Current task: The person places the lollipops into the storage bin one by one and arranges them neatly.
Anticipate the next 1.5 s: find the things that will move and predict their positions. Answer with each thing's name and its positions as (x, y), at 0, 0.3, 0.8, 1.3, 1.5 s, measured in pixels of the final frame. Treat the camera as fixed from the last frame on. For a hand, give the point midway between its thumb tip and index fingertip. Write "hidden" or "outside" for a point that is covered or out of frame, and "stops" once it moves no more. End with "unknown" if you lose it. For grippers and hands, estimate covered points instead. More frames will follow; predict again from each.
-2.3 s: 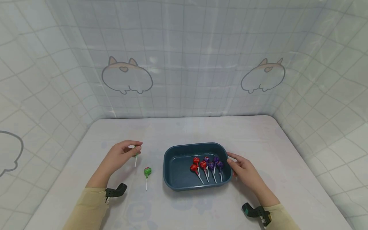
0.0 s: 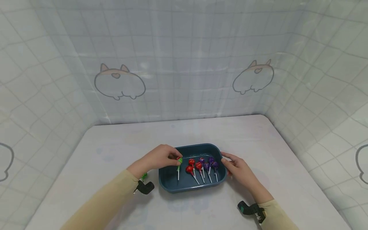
green lollipop: (180, 162) (182, 165) (185, 166) stops
left hand: (176, 162) (178, 165) (181, 168) stops

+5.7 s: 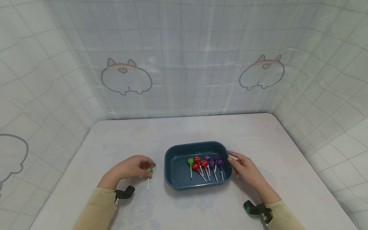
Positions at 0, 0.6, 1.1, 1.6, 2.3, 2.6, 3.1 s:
green lollipop: (149, 171) (149, 167) (150, 160) (149, 153) (157, 151) (164, 151) (175, 154)
left hand: (147, 173) (147, 167) (146, 161) (145, 154) (152, 151) (159, 151) (169, 155)

